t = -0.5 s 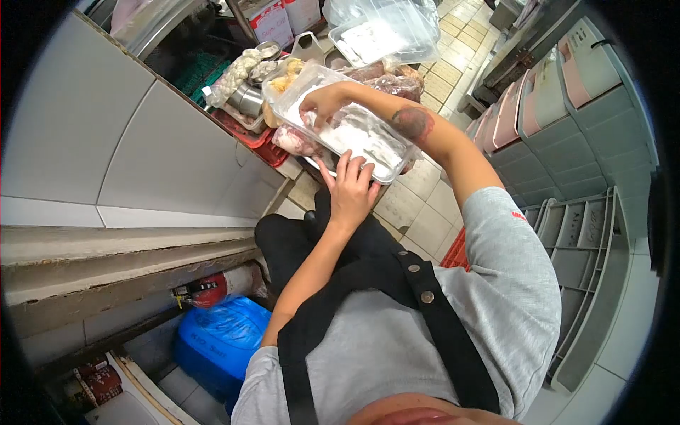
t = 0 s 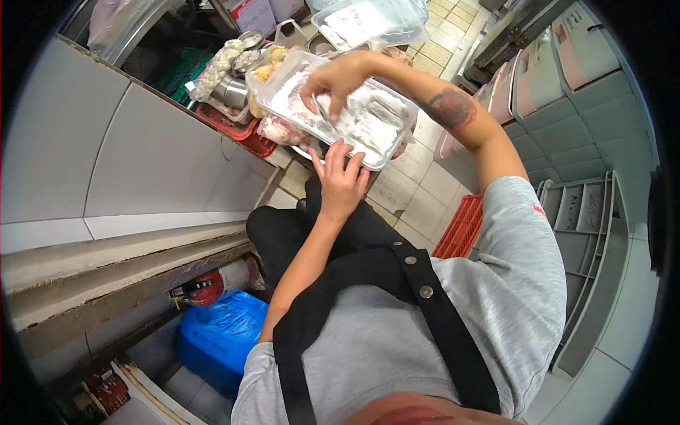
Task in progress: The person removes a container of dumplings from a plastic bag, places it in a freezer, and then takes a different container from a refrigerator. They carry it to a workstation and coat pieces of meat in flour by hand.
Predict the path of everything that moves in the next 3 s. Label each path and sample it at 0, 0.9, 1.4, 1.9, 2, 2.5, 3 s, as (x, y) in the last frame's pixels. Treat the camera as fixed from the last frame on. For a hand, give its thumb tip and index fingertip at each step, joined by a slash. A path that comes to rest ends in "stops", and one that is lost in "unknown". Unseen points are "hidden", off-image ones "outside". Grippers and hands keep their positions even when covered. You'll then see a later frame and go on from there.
flour-coated piece of meat: (324, 107) (363, 143) hidden hidden hidden (366, 150) (366, 150)
left hand: (365, 171)/(362, 156) (355, 165)/(344, 149) (352, 164)/(342, 150) (355, 168)/(341, 148) (356, 168)/(342, 145) (358, 170)/(343, 127) (360, 172)/(351, 133)
right hand: (334, 123)/(317, 112) (375, 151)/(348, 142) (361, 167)/(347, 147) (360, 156)/(349, 136) (360, 149)/(347, 129) (362, 129)/(359, 111) (328, 126)/(318, 126)

